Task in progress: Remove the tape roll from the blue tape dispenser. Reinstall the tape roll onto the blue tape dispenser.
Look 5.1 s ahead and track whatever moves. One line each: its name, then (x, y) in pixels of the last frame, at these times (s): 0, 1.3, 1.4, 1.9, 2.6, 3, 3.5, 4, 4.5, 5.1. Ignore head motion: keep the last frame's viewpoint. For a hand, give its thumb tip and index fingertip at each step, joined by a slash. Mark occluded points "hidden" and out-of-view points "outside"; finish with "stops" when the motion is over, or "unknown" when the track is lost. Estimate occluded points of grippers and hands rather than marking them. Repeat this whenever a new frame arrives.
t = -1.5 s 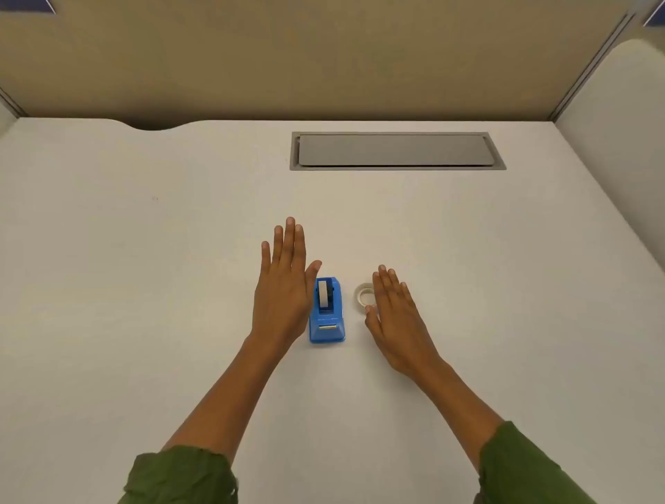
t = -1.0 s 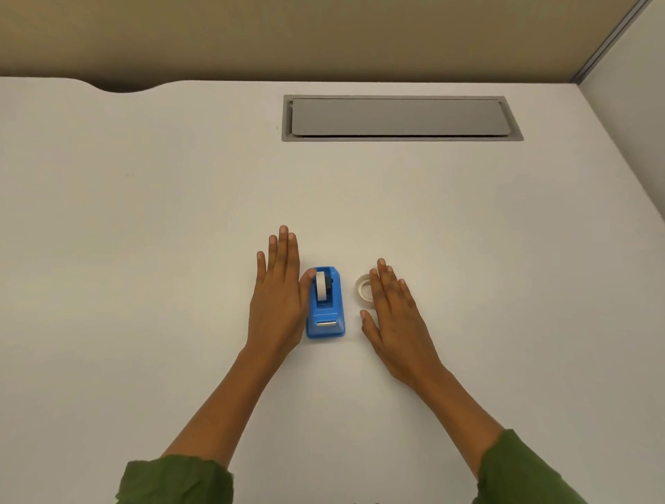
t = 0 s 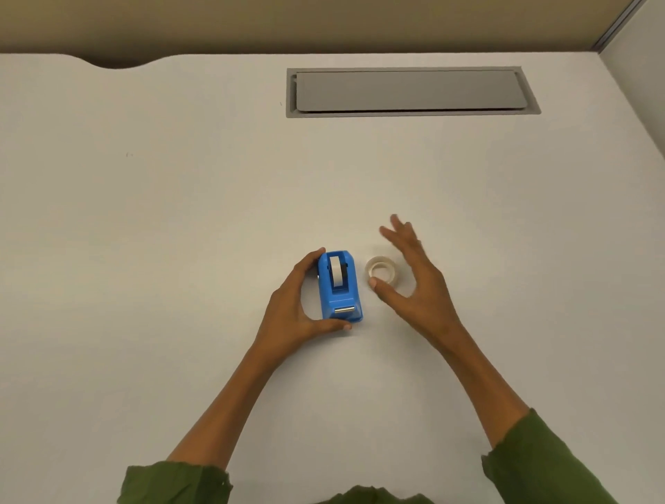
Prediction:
thin white tape roll: (336, 271) (357, 273) (359, 279) (368, 289) (360, 280) (342, 280) (347, 271) (324, 223) stops
black tape spindle: (343, 271) (365, 273) (367, 279) (363, 290) (355, 280) (350, 279) (354, 270) (385, 240) (378, 236) (355, 254)
left hand: (351, 325)/(326, 252) (356, 313)/(343, 247) (363, 315)/(358, 259) (356, 298)/(360, 260) (367, 302)/(351, 258) (356, 303)/(338, 261) (359, 294)/(345, 251) (338, 237)/(326, 206) (323, 224)/(318, 199) (357, 273)/(354, 240)
right hand: (364, 280)/(376, 228) (353, 294)/(355, 253) (358, 297)/(358, 256) (379, 285)/(367, 277) (355, 304)/(349, 256) (382, 266)/(381, 240) (356, 285)/(353, 259) (387, 255)/(391, 224) (382, 250)/(384, 220) (361, 264)/(368, 222)

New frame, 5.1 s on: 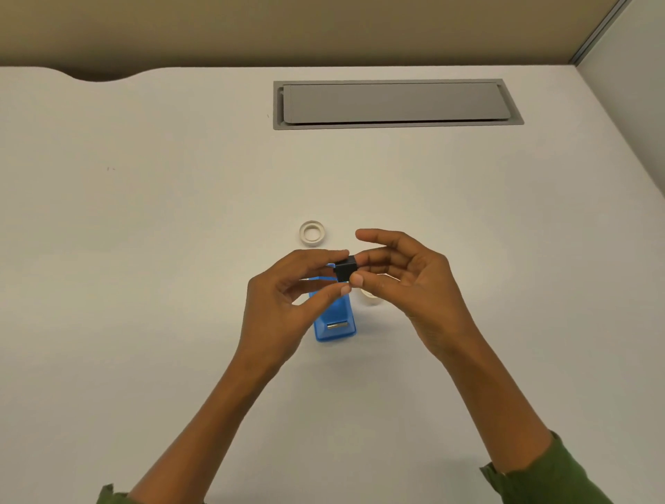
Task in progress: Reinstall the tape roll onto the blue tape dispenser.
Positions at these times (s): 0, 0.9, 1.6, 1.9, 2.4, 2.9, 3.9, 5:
black tape spindle: (345, 268) (344, 271) (343, 277) (339, 284) (332, 296) (333, 304) (323, 280) (323, 284)
full clear tape roll: (370, 293) (364, 264) (353, 278) (347, 286) (339, 296) (339, 303) (328, 279) (329, 284)
left hand: (348, 288)/(344, 254) (343, 287)/(340, 255) (343, 293)/(343, 268) (340, 301)/(342, 275) (332, 312)/(333, 285) (329, 311)/(327, 287) (321, 285)/(307, 260) (319, 295)/(311, 261)
right hand: (352, 278)/(358, 235) (362, 294)/(361, 240) (356, 313)/(347, 250) (350, 317)/(345, 254) (351, 307)/(344, 282) (347, 312)/(344, 291) (332, 287)/(333, 268) (331, 307)/(329, 268)

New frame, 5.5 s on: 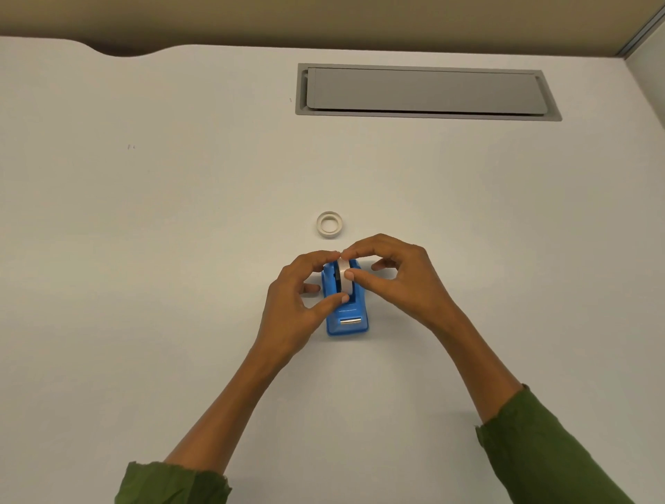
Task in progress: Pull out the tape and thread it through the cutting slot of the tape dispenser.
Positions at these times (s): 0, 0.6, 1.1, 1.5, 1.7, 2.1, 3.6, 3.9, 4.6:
right hand: (347, 269)/(344, 254) (346, 279)/(346, 255) (347, 251)/(347, 253) (346, 263)/(347, 253) (346, 253)/(347, 252) (347, 275)/(345, 257) (346, 276)/(345, 255) (346, 259)/(343, 253) (345, 259)/(344, 256)

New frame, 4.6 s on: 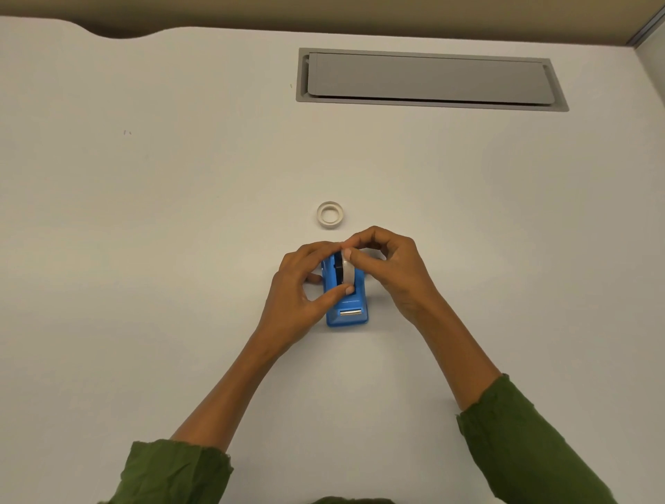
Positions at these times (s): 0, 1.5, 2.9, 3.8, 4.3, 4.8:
right hand: (346, 250)/(344, 246) (345, 255)/(347, 246) (345, 266)/(344, 247) (349, 256)/(348, 246) (347, 263)/(345, 248) (348, 242)/(345, 242)

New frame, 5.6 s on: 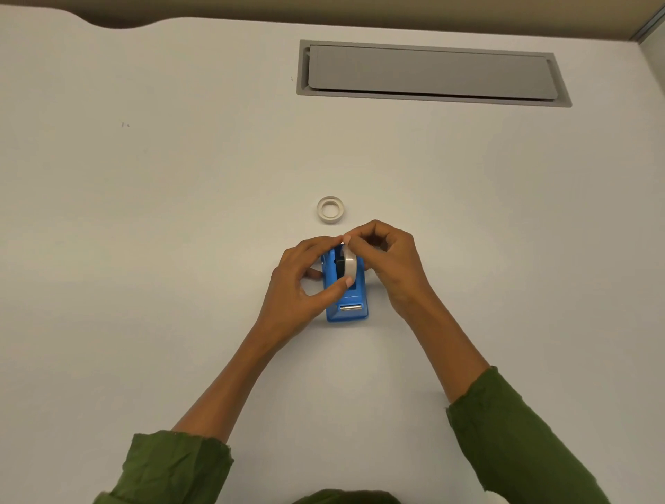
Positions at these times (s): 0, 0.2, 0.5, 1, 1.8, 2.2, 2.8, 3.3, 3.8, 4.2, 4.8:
right hand: (347, 239)/(345, 239) (349, 253)/(348, 243) (349, 256)/(348, 242) (349, 246)/(347, 241) (347, 247)/(346, 240) (350, 249)/(349, 240) (358, 264)/(355, 255) (360, 268)/(356, 258) (361, 274)/(360, 263) stops

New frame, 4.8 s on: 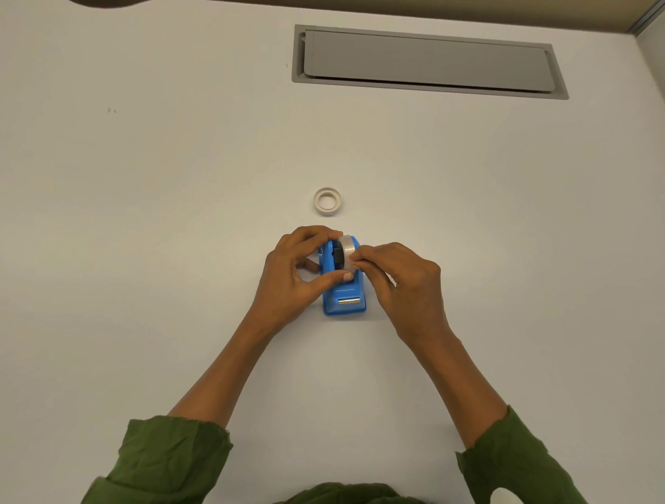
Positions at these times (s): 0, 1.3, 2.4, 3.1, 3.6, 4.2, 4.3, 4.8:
right hand: (362, 265)/(360, 252) (361, 268)/(356, 258) (362, 271)/(357, 265) (350, 254)/(350, 236) (348, 266)/(355, 241) (345, 258)/(357, 229) (345, 264)/(356, 231) (347, 269)/(351, 231)

